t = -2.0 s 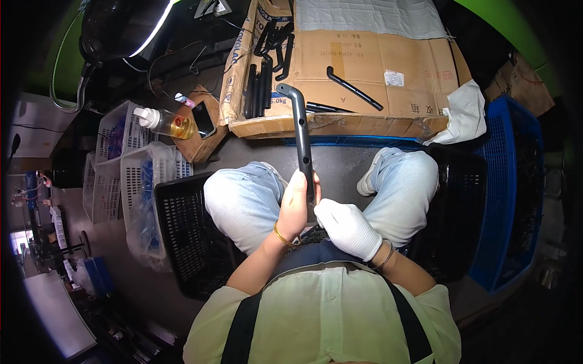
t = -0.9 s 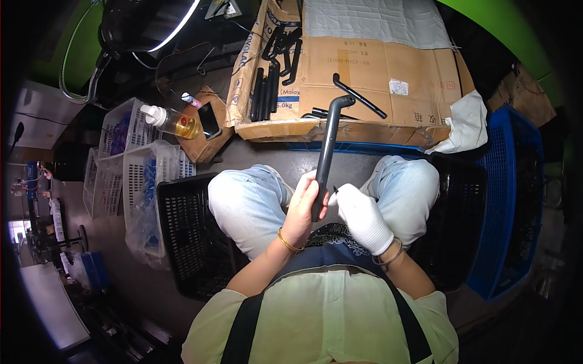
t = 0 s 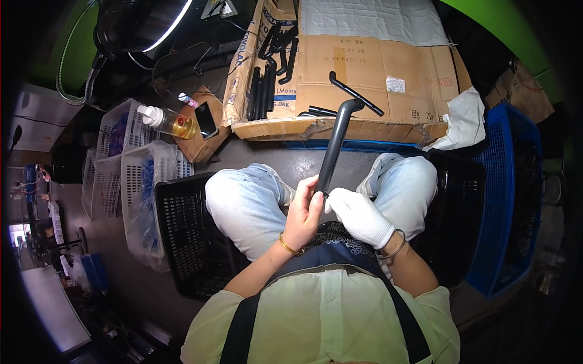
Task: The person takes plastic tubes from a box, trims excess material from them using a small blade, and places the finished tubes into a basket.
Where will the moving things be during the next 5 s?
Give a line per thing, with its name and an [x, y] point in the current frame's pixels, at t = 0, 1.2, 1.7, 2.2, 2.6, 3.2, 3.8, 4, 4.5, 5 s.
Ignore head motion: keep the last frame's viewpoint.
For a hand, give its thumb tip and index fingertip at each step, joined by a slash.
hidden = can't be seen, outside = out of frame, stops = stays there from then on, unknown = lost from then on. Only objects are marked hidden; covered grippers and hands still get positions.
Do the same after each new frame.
black bent plastic tube: [333, 151] [298, 235] [294, 238] [282, 244] [308, 183] [306, 189] [319, 210] [331, 218] [298, 204] [313, 190]
small trimming blade: [326, 194] [329, 189] [326, 188] [322, 187] [319, 185] [321, 184] [324, 182] [329, 167] [335, 230] [343, 224]
left hand: [321, 194]/[319, 178] [315, 192]/[324, 189] [320, 196]/[324, 192] [313, 197]/[317, 195] [307, 181]/[310, 179] [309, 193]/[308, 188] [289, 179]/[314, 178] [296, 181]/[320, 189] [260, 151]/[272, 167] [288, 158]/[315, 160]
right hand: [333, 205]/[331, 208] [337, 199]/[333, 201] [331, 204]/[329, 207] [370, 173]/[365, 176] [326, 195]/[318, 204] [319, 204]/[316, 217] [308, 190]/[308, 185] [315, 173]/[317, 171] [323, 241]/[323, 228] [330, 230]/[331, 226]

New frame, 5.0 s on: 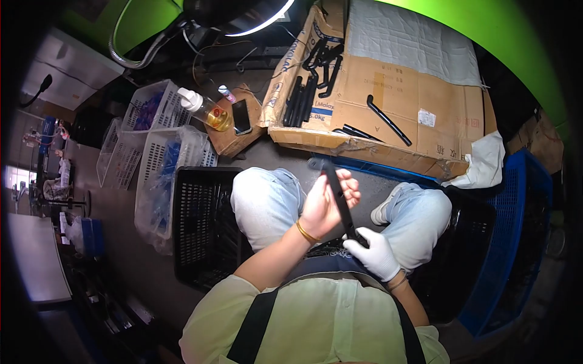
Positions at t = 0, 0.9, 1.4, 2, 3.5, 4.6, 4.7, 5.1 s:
black bent plastic tube: [341, 202] [209, 212] [223, 246] hidden hidden hidden hidden hidden
black bent plastic tube: hidden hidden hidden hidden [387, 147] [367, 167] stops
small trimming blade: [361, 239] [366, 209] [367, 204] [394, 154] [391, 168] [357, 203] [356, 205] [370, 195]
left hand: [324, 168]/[348, 175] [194, 190]/[197, 191] [230, 254]/[222, 252] [308, 108]/[306, 105] [363, 198]/[367, 191] [346, 192]/[359, 184] [347, 194]/[358, 184] [348, 198]/[354, 186]
right hand: [348, 242]/[350, 239] [357, 208]/[352, 205] [356, 208]/[361, 205] [391, 155]/[388, 158] [373, 165]/[372, 161] [364, 211]/[357, 218] [364, 213]/[357, 220] [360, 214]/[356, 218]

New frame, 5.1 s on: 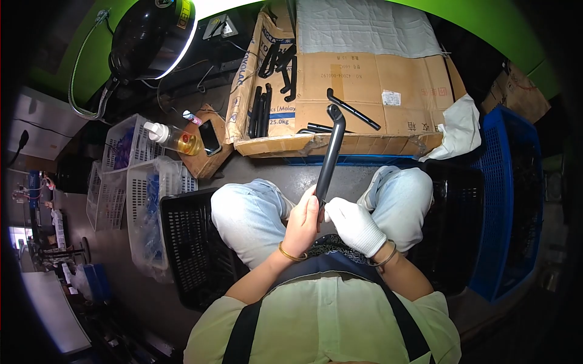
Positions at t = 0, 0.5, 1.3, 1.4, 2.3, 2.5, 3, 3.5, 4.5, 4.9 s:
black bent plastic tube: [329, 164] [328, 175] [307, 161] [308, 161] [310, 165] [308, 165] [326, 205] [289, 249] [289, 240] [317, 223]
small trimming blade: [335, 190] [349, 173] [314, 219] [314, 220] [314, 221] [314, 221] [377, 160] [330, 199] [334, 187] [330, 184]
left hand: [315, 197]/[321, 184] [328, 199]/[339, 197] [300, 184]/[319, 189] [300, 185]/[320, 189] [299, 188]/[318, 195] [299, 188]/[317, 195] [307, 208]/[325, 229] [313, 208]/[318, 204] [303, 199]/[312, 201] [305, 196]/[311, 196]
right hand: [330, 211]/[328, 215] [344, 177]/[348, 175] [319, 226]/[322, 234] [319, 226]/[321, 233] [316, 233]/[316, 234] [316, 232]/[317, 234] [362, 162]/[361, 157] [335, 207]/[330, 210] [332, 197]/[330, 198] [318, 187]/[316, 191]

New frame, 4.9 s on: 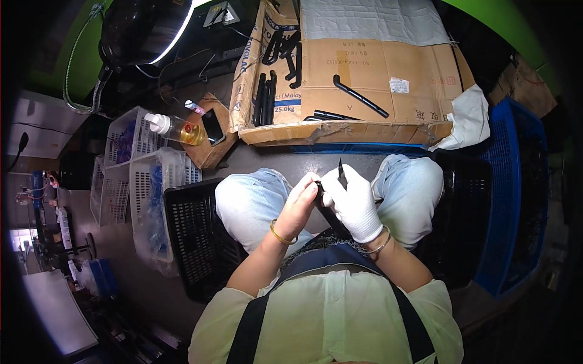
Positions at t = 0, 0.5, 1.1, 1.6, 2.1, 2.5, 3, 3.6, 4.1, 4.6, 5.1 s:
black bent plastic tube: [328, 215] [315, 191] [322, 191] [306, 190] [296, 215] [283, 201] [488, 165] hidden hidden hidden hidden
black bent plastic tube: [335, 115] [335, 115] [335, 115] [335, 115] [335, 115] [335, 115] [335, 115] [335, 115] [352, 123] [321, 74] [332, 131]
small trimming blade: [342, 174] [342, 178] [341, 182] [330, 193] [335, 237] [322, 230] hidden hidden hidden [470, 163] [334, 195]
left hand: [315, 186]/[321, 187] [313, 199]/[315, 190] [300, 201]/[306, 191] [311, 192]/[309, 187] [254, 167]/[268, 184] [260, 192]/[287, 196] [310, 185]/[317, 176] [335, 137]/[330, 130] [332, 121]/[332, 113] [318, 104]/[318, 110] [313, 161]/[342, 166]
right hand: [329, 177]/[327, 181] [324, 213]/[324, 209] [341, 192]/[337, 202] [318, 192]/[322, 188] [321, 247]/[322, 231] [308, 238]/[313, 227] [474, 179]/[464, 182] [418, 213]/[415, 222] [431, 229]/[426, 230] [474, 170]/[467, 165] [340, 203]/[335, 211]

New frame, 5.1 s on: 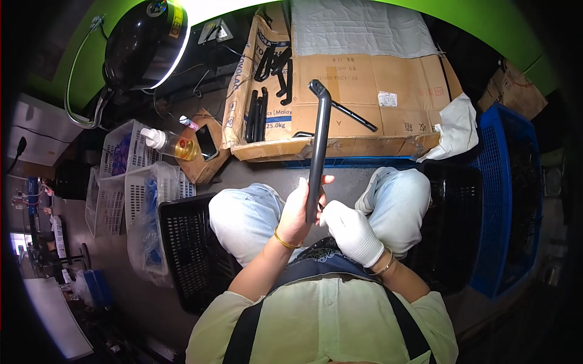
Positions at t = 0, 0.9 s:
black bent plastic tube: [320, 147] [330, 156]
left hand: [302, 176]/[330, 180] [310, 190]/[334, 193]

